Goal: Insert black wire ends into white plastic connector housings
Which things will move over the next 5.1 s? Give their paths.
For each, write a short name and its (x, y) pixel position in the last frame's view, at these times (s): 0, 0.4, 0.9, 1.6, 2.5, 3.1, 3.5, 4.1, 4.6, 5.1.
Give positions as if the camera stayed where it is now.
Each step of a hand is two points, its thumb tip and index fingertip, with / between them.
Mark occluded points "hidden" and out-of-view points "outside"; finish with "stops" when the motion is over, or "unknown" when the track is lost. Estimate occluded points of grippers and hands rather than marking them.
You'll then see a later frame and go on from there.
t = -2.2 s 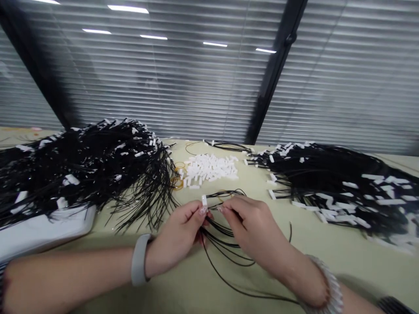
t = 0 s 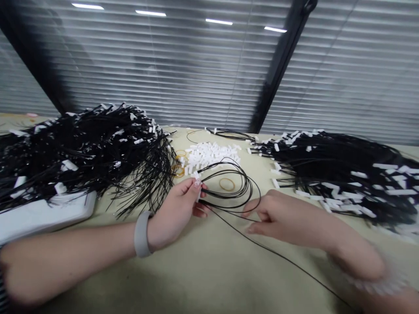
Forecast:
black wire harness with white connector: (225, 192) (211, 174) (221, 196) (227, 215) (228, 220) (229, 203) (234, 201) (231, 219) (232, 225) (230, 222)
left hand: (204, 181)/(206, 191) (194, 174)/(196, 182) (205, 184)/(208, 196) (215, 193)/(215, 208) (218, 196)/(216, 211) (210, 187)/(211, 201) (209, 189)/(212, 201) (216, 198)/(214, 214) stops
right hand: (250, 222)/(257, 229) (277, 171)/(270, 157) (237, 194)/(232, 199) (230, 198)/(226, 207) (228, 213)/(223, 213) (255, 240)/(248, 251) (330, 150)/(317, 152) (231, 202)/(242, 218) (229, 202)/(243, 221) (233, 205)/(235, 214)

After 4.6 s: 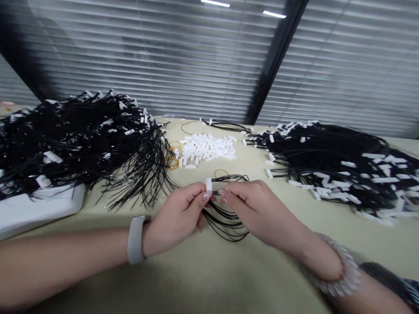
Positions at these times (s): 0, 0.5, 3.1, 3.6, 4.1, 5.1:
right hand: (224, 192)/(237, 210) (228, 194)/(229, 203) (362, 97)/(359, 97) (194, 160)/(195, 156) (210, 137)/(212, 136) (222, 163)/(222, 161)

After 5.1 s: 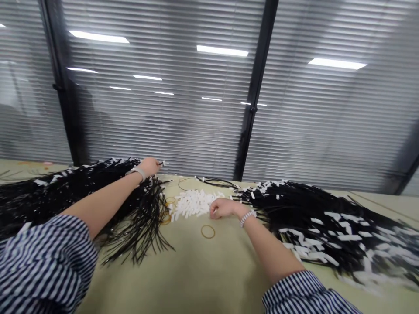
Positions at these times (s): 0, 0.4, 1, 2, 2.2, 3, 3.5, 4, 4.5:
black wire harness with white connector: (157, 166) (156, 171) (153, 179) (197, 182) (203, 182) (205, 195) (214, 265) (212, 259) (212, 260)
white plastic connector housing: hidden hidden hidden hidden hidden hidden (229, 231) (188, 231) (187, 239)

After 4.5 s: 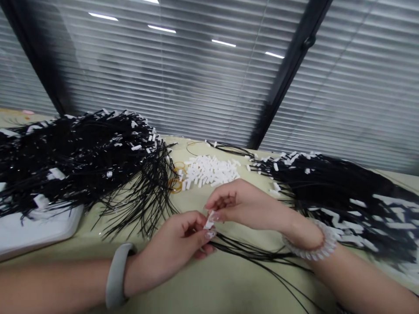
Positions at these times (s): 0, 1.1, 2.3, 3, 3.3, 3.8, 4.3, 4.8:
black wire harness with white connector: (245, 250) (270, 261) (242, 231) (248, 246) (241, 259) (233, 263) (230, 265) (246, 260)
white plastic connector housing: (210, 222) (207, 246) (200, 217) (204, 221) (208, 227) (211, 232) (212, 235) (210, 225)
left hand: (217, 233)/(211, 239) (212, 243)/(212, 252) (212, 226)/(201, 235) (213, 232)/(202, 242) (218, 238)/(206, 249) (219, 244)/(207, 255) (219, 248)/(208, 262) (217, 235)/(209, 248)
right hand: (212, 220)/(207, 216) (222, 241)/(227, 256) (271, 162)/(268, 165) (336, 159)/(334, 142) (241, 221)/(237, 223) (230, 230)/(231, 241) (230, 235)/(227, 239) (245, 210)/(239, 209)

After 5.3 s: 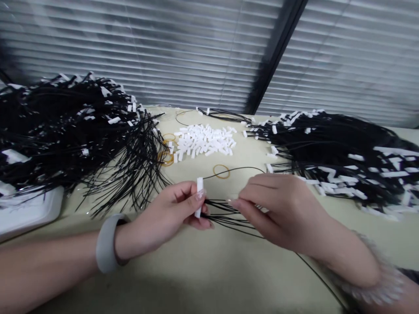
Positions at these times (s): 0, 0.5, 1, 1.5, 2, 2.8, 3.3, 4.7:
black wire harness with white connector: (232, 214) (234, 220) (233, 228) (225, 224) (243, 213) (246, 208) (235, 217) (241, 219)
white plastic connector housing: (200, 185) (205, 191) (207, 195) (210, 196) (204, 188) (200, 182) (209, 194) hidden
left hand: (208, 195)/(207, 205) (214, 200)/(207, 213) (215, 206)/(203, 221) (218, 207)/(207, 221) (210, 194)/(204, 211) (204, 189)/(200, 204) (216, 203)/(205, 217) (213, 200)/(206, 215)
right hand: (239, 206)/(254, 217) (229, 210)/(238, 226) (223, 214)/(229, 232) (228, 214)/(231, 226) (266, 173)/(272, 178) (317, 140)/(329, 113) (229, 188)/(232, 199) (231, 186)/(232, 175)

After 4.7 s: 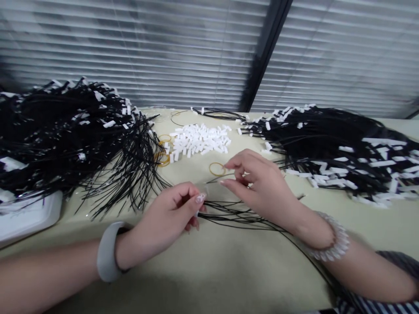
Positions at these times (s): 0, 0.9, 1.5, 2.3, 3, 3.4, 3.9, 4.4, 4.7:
black wire harness with white connector: (234, 213) (229, 212) (231, 197) (228, 194) (226, 199) (223, 200) (227, 193) (224, 196) (235, 194)
white plastic connector housing: hidden (204, 184) (191, 180) (193, 188) (195, 195) (197, 196) (196, 192) (198, 187) (189, 179)
left hand: (207, 196)/(201, 210) (207, 196)/(204, 204) (199, 188)/(200, 198) (203, 196)/(203, 205) (206, 202)/(204, 211) (205, 203)/(202, 213) (206, 201)/(202, 211) (207, 195)/(202, 211) (200, 188)/(197, 198)
right hand: (225, 181)/(225, 171) (229, 183)/(222, 183) (246, 185)/(274, 201) (222, 202)/(230, 219) (224, 213)/(228, 218) (223, 209)/(228, 216) (226, 209)/(225, 216) (231, 202)/(234, 214) (284, 146)/(272, 142)

